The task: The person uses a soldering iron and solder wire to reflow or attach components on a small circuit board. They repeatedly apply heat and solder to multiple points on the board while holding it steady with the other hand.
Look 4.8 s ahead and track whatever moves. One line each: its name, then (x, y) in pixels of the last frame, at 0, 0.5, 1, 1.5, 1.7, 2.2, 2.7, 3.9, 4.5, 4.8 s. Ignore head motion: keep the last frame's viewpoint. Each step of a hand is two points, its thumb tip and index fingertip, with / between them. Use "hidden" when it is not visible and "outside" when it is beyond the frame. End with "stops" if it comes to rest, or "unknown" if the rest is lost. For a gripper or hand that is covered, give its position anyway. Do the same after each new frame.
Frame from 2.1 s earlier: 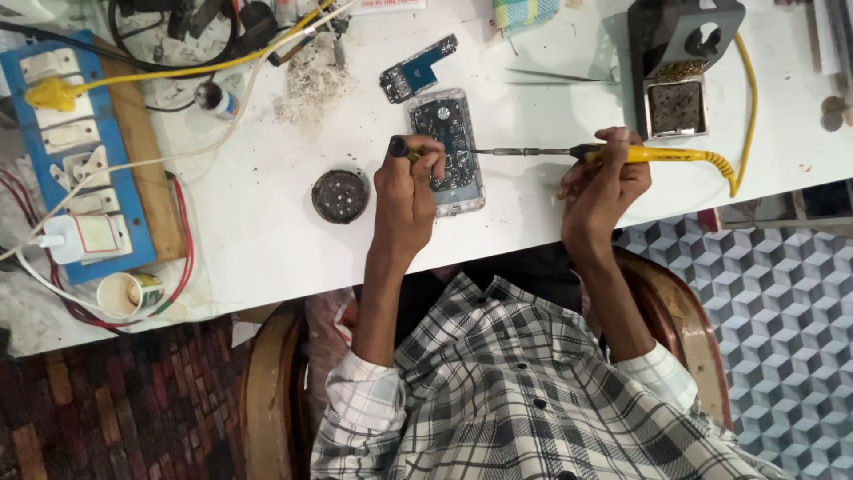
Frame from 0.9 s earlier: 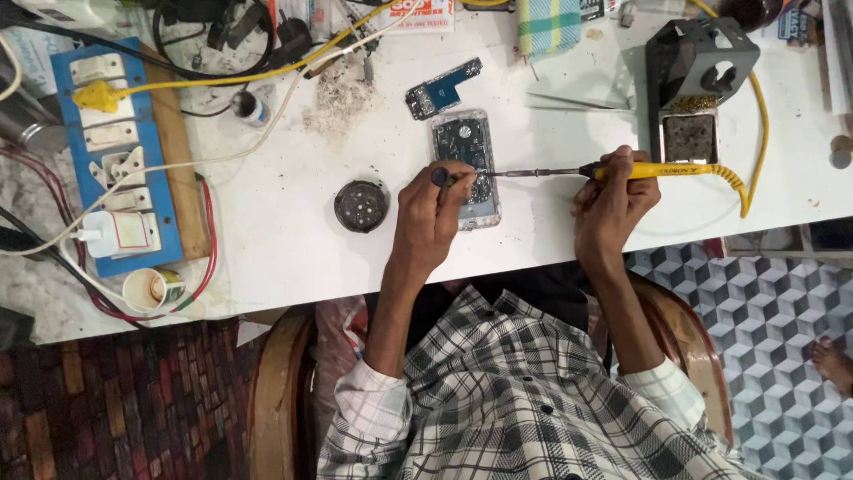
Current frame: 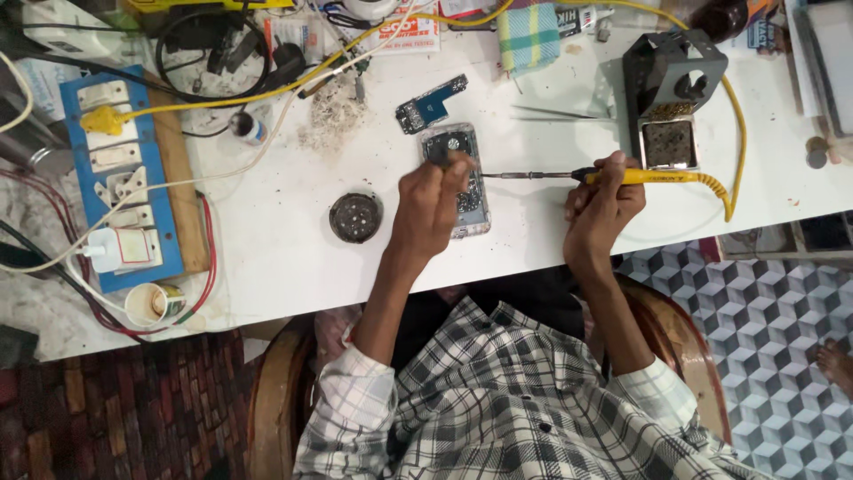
yellow soldering iron: (596, 176) (598, 181) (600, 184) (610, 184) (609, 185) (604, 183) (602, 181) (598, 155) (589, 154) (586, 154)
black and green screwdriver: (446, 160) (422, 154) (379, 200) (423, 226) (422, 224) (415, 160) (411, 159) (417, 152) (423, 154) (413, 153)
left hand: (457, 162)/(471, 169) (436, 151)/(449, 154) (391, 193)/(412, 184) (429, 219)/(452, 213) (428, 217)/(446, 203) (429, 159)/(422, 137) (424, 157)/(421, 131) (435, 155)/(406, 130) (437, 158)/(409, 133) (431, 155)/(397, 130)
right hand: (624, 154)/(601, 173) (628, 163)/(603, 176) (631, 166)/(602, 181) (649, 170)/(620, 181) (645, 170)/(616, 181) (637, 169)/(609, 180) (637, 162)/(608, 178) (630, 137)/(605, 146) (621, 136)/(594, 147) (614, 132)/(595, 151)

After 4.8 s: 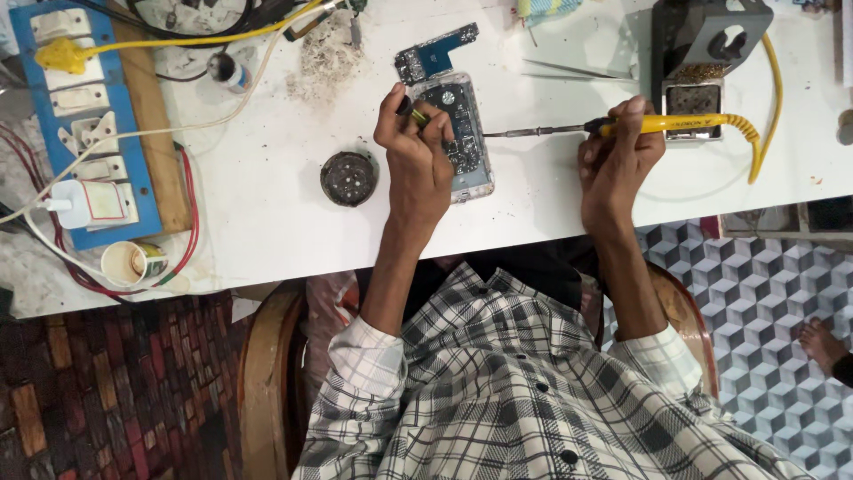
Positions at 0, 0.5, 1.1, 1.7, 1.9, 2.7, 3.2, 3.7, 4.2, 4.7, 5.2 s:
right hand: (642, 103)/(617, 123) (628, 96)/(604, 119) (625, 95)/(601, 116) (624, 97)/(603, 117) (625, 97)/(606, 119) (628, 97)/(607, 119) (623, 96)/(599, 119) (622, 94)/(604, 118) (623, 90)/(603, 115) (625, 93)/(610, 116) (640, 89)/(621, 114)

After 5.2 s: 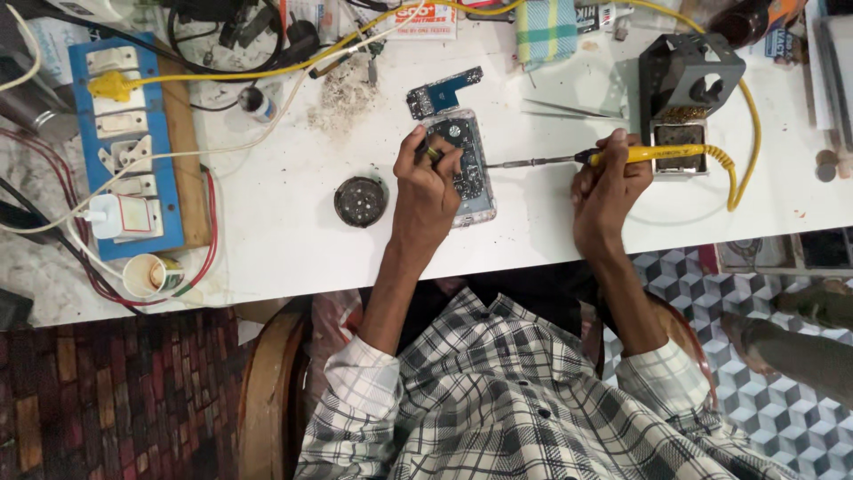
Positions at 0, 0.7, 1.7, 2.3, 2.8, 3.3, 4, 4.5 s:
right hand: (622, 131)/(607, 152) (620, 131)/(600, 148) (608, 129)/(594, 149) (607, 133)/(600, 154) (609, 137)/(605, 158) (612, 140)/(606, 159) (609, 138)/(603, 157) (605, 131)/(589, 146)

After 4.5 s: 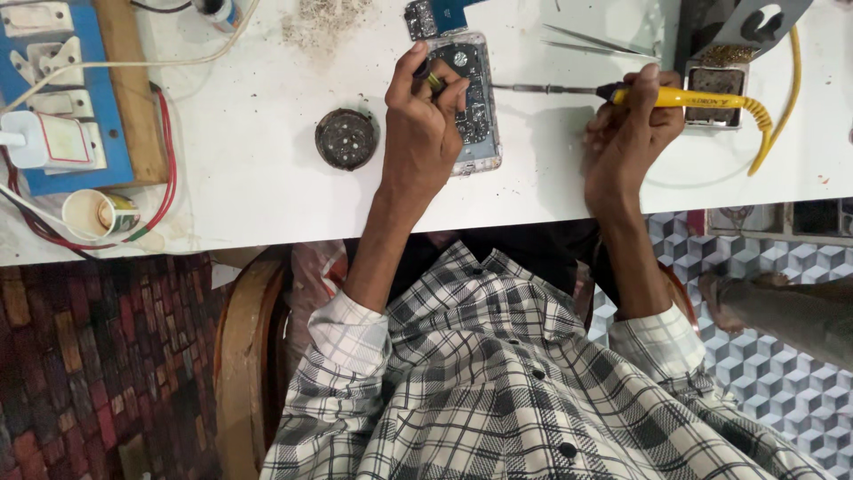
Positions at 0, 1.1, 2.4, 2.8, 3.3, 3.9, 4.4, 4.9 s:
yellow soldering iron: (620, 93) (613, 69) (606, 73) (609, 78) (613, 86) (618, 85) (607, 80) (605, 78)
black and green screwdriver: (433, 81) (434, 84) (437, 87) (437, 88) (438, 91) (436, 89) (434, 87) (446, 102)
left hand: (456, 84)/(419, 45) (454, 83)/(423, 49) (456, 86)/(421, 57) (460, 88)/(421, 51) (460, 92)/(444, 60) (459, 86)/(419, 58) (454, 86)/(417, 60) (466, 99)/(448, 73)
right hand: (653, 71)/(628, 89) (648, 42)/(616, 69) (639, 51)/(617, 74) (643, 57)/(624, 74) (646, 66)/(638, 75) (654, 64)/(637, 79) (645, 60)/(629, 75) (639, 59)/(613, 81)

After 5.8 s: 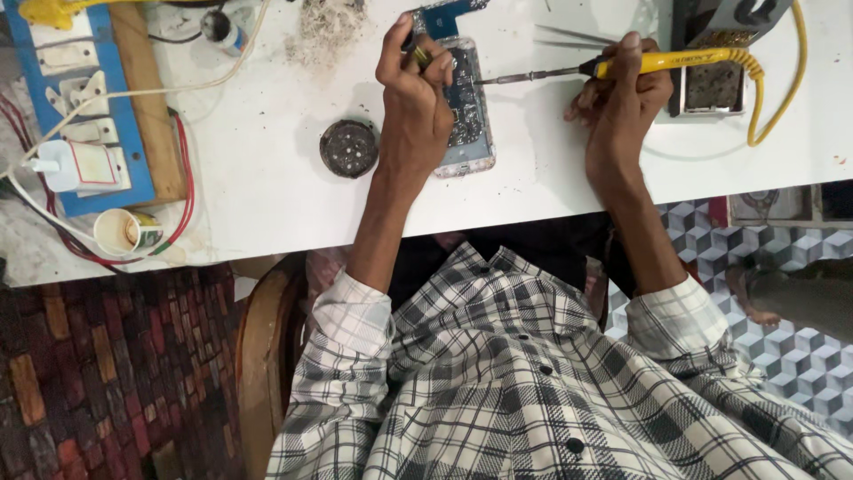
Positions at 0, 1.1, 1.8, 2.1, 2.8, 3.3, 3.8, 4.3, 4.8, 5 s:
yellow soldering iron: (604, 68) (594, 73) (592, 67) (588, 71) (585, 76) (584, 75) (583, 76) (585, 73) (583, 81) (584, 85)
left hand: (436, 64)/(407, 29) (432, 55)/(404, 21) (431, 60)/(393, 34) (432, 60)/(391, 37) (432, 59)/(392, 42) (431, 59)/(393, 41) (433, 61)/(395, 43) (435, 65)/(394, 49) stops
right hand: (635, 46)/(607, 66) (624, 46)/(603, 74) (619, 51)/(595, 65) (617, 55)/(592, 70) (615, 58)/(588, 73) (613, 56)/(587, 73) (611, 57)/(587, 77) (615, 56)/(591, 72) (609, 61)/(589, 79) (612, 63)/(590, 80)

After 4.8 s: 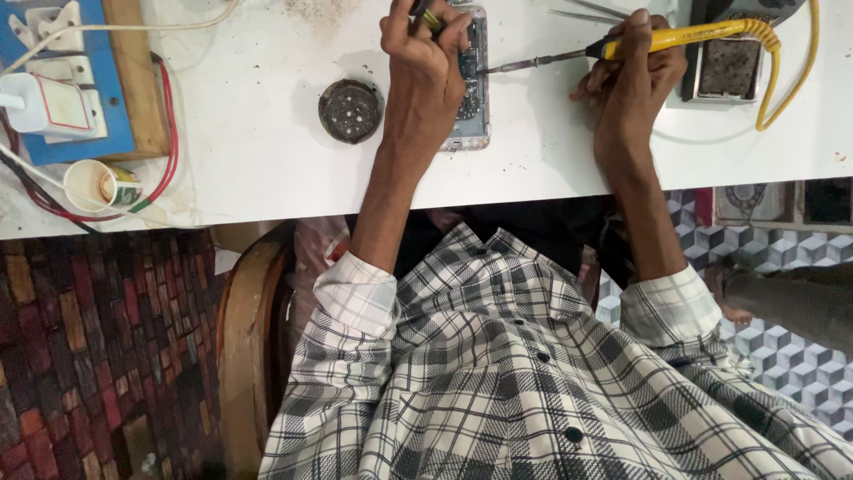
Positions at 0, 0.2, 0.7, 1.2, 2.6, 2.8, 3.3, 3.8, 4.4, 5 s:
yellow soldering iron: (610, 49) (611, 54) (614, 46) (612, 56) (613, 54) (613, 53) (617, 52) (628, 47) (623, 50) (620, 42)
black and green screwdriver: (431, 19) (433, 20) (431, 23) (431, 25) (431, 28) (432, 28) (436, 32) (398, 24) (404, 28) (404, 31)
left hand: (455, 24)/outside (454, 25)/outside (454, 29)/outside (456, 34)/(413, 3) (454, 34)/(416, 3) (457, 31)/(417, 0) (454, 38)/(415, 9) (429, 34)/(392, 7) (428, 33)/(382, 3) (430, 33)/(387, 11)
right hand: (642, 28)/(616, 49) (645, 30)/(617, 50) (645, 24)/(613, 44) (643, 32)/(610, 57) (645, 30)/(615, 50) (645, 30)/(614, 51) (653, 28)/(625, 45) (663, 22)/(632, 44) (656, 23)/(625, 52) (656, 13)/(629, 41)

